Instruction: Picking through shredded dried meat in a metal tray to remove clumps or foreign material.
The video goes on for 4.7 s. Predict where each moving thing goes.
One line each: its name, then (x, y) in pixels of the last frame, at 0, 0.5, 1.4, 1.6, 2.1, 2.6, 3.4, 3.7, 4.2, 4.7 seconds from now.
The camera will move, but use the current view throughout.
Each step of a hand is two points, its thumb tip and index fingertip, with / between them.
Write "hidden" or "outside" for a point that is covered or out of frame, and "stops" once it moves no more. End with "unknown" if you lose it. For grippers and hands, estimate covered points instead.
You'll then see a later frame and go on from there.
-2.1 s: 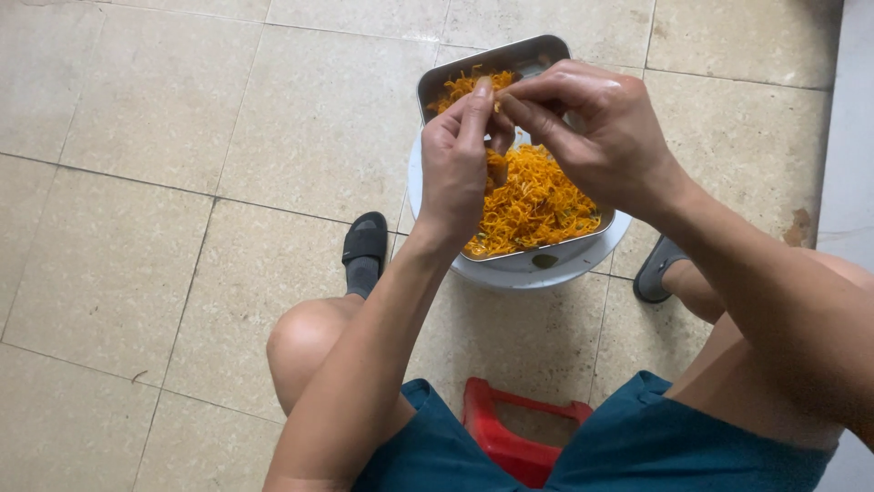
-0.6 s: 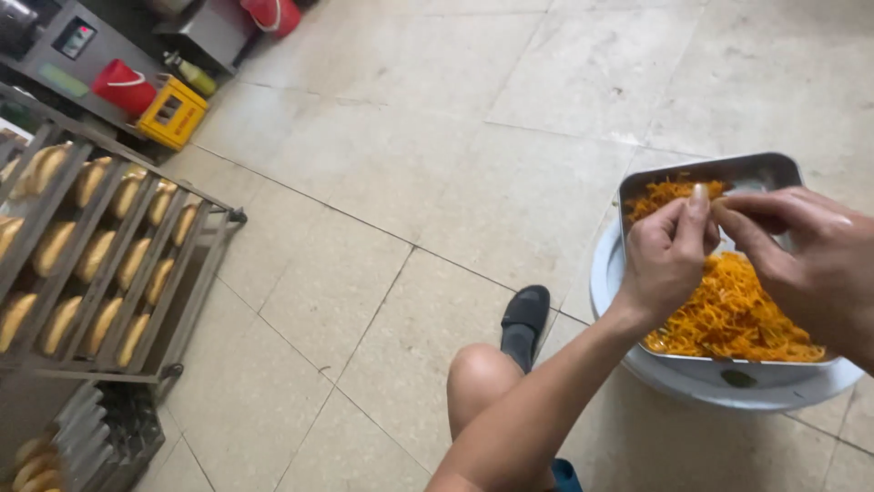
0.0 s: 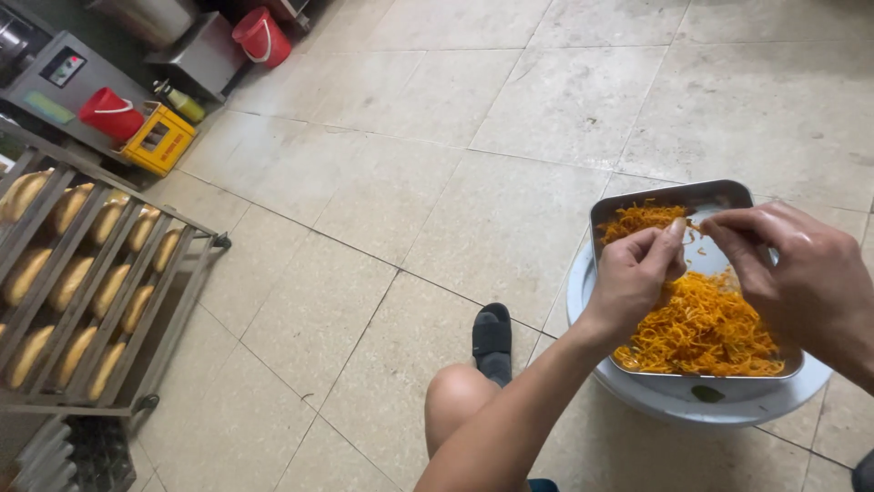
handful of orange shredded dried meat: (690, 225) (665, 228) (560, 151) (553, 145) (540, 148) (536, 151) (541, 135) (534, 139) (522, 146) (513, 142)
left hand: (680, 228)/(679, 268) (661, 232)/(663, 236) (561, 172)/(563, 163) (553, 166)/(557, 150) (538, 163)/(539, 157) (529, 165)/(536, 162) (529, 137)/(546, 156) (530, 140)/(534, 170) (506, 135)/(528, 162) (502, 124)/(516, 147)
right hand: (717, 238)/(721, 226) (687, 248)/(681, 233) (578, 129)/(556, 137) (565, 140)/(557, 143) (551, 162)/(547, 148) (547, 162)/(542, 151) (547, 142)/(539, 132) (535, 161)/(523, 152) (531, 142)/(524, 136) (544, 152)/(543, 146)

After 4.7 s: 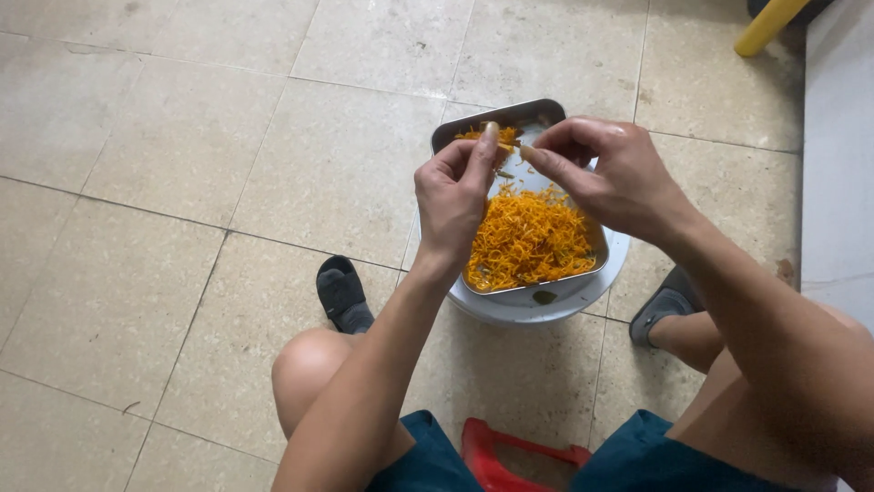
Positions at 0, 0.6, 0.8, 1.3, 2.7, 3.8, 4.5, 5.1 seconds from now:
handful of orange shredded dried meat: (504, 148) (487, 204) (495, 188) (516, 176) (521, 151) (513, 143) (458, 170) (489, 162)
left hand: (494, 130)/(507, 153) (484, 144)/(514, 164) (481, 143)/(513, 155) (516, 147)/(538, 161) (509, 154)/(521, 138) (511, 158)/(512, 153) (492, 159)/(494, 160) (506, 155)/(522, 184)
right hand: (532, 158)/(532, 153) (538, 182)/(533, 169) (535, 180)/(526, 170) (528, 157)/(521, 151) (533, 132)/(536, 141) (530, 153)/(523, 144) (554, 122)/(559, 119) (547, 171)/(538, 156)

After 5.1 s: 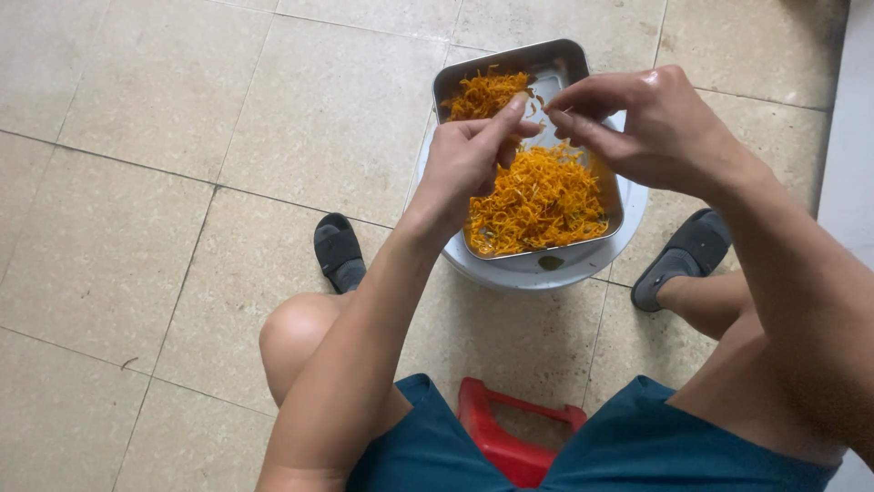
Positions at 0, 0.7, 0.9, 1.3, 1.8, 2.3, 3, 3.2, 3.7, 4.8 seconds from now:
handful of orange shredded dried meat: (499, 113) (543, 103) (529, 105) (537, 108) (500, 103) (538, 107) (481, 127) stops
left hand: (520, 105)/(536, 139) (539, 107)/(544, 120) (526, 96)/(532, 120) (530, 103)/(532, 132) (489, 92)/(499, 106) (524, 114)/(531, 116) (528, 112)/(531, 107) (525, 111)/(530, 104) (529, 115)/(531, 101) (528, 122)/(535, 121)
right hand: (565, 125)/(555, 107) (552, 102)/(553, 103) (561, 91)/(559, 100) (546, 99)/(552, 105) (554, 96)/(559, 94) (556, 90)/(563, 91) (547, 111)/(543, 97) (545, 120)/(540, 109) stops

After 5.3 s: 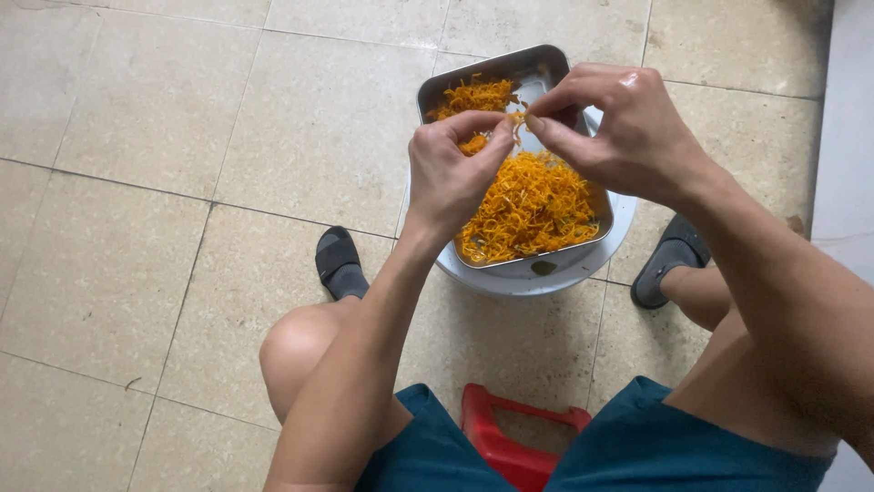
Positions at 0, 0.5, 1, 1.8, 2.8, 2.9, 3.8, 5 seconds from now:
handful of orange shredded dried meat: (472, 144) (454, 136) (472, 144) (457, 144) hidden hidden (497, 162) (531, 124)
left hand: (510, 130)/(511, 117) (491, 120)/(494, 109) (512, 130)/(518, 120) (481, 132)/(482, 128) (501, 153)/(502, 163) (513, 164)/(504, 168) (474, 92)/(534, 112) (528, 143)/(527, 131)
right hand: (537, 126)/(536, 120) (555, 112)/(550, 103) (532, 132)/(531, 117) (557, 94)/(547, 81) (551, 126)/(559, 125) (547, 142)/(557, 134) (519, 144)/(512, 139) (565, 102)/(549, 82)

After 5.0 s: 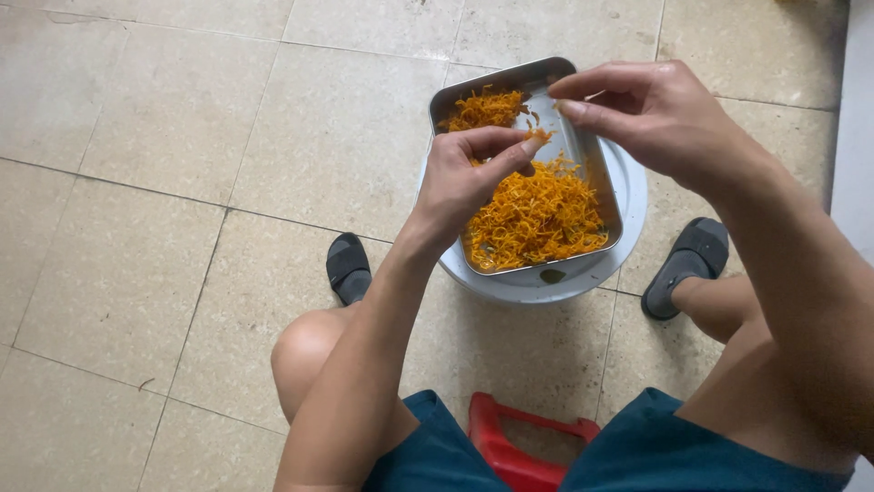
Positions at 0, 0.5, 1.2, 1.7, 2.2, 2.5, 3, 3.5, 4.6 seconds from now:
handful of orange shredded dried meat: (538, 137) (531, 136) (529, 135) (532, 139) (520, 136) (529, 139) (531, 137) (532, 133) (523, 132)
left hand: (535, 155)/(534, 143) (530, 153)/(528, 144) (528, 153)/(526, 145) (520, 141)/(528, 143) (505, 138)/(513, 144) (529, 151)/(533, 144) (518, 146)/(525, 138) (530, 155)/(535, 142) (515, 143)/(518, 136)
right hand: (572, 115)/(556, 96) (552, 126)/(549, 124) (549, 134)/(547, 128) (546, 133)/(546, 132) (575, 97)/(576, 93) (543, 144)/(546, 136) (564, 111)/(563, 110) (538, 128)/(548, 127) (561, 108)/(562, 113)

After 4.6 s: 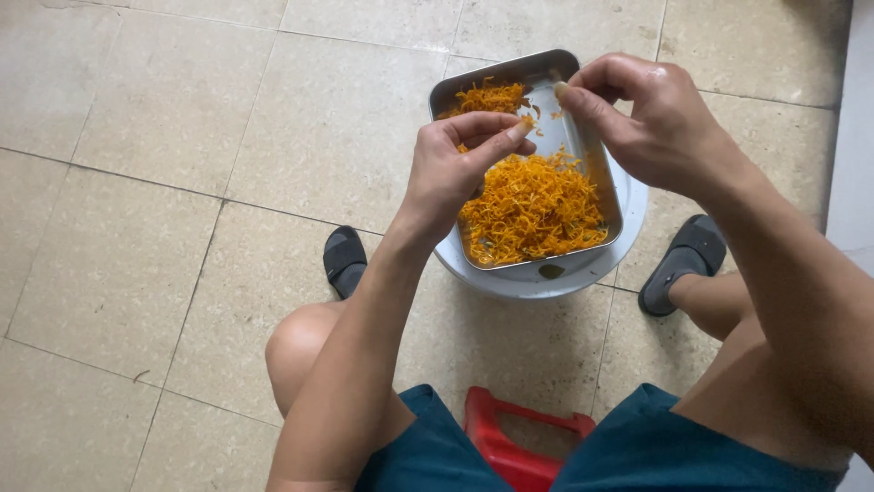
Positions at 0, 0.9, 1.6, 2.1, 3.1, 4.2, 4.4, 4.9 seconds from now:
handful of orange shredded dried meat: (529, 123) hidden hidden (513, 130) (523, 131) (517, 117) (520, 119) (495, 134)
left hand: (520, 135)/(523, 128) (517, 120)/(519, 178) (513, 127)/(510, 170) (507, 112)/(524, 136) (511, 133)/(529, 118) (528, 133)/(526, 111) (537, 136)/(531, 132) (526, 134)/(528, 130)
right hand: (567, 99)/(567, 104) (560, 132)/(555, 128) (543, 140)/(541, 137) (527, 122)/(525, 121) (552, 105)/(555, 123) (546, 116)/(543, 114) (553, 96)/(552, 106) (551, 97)/(559, 106)

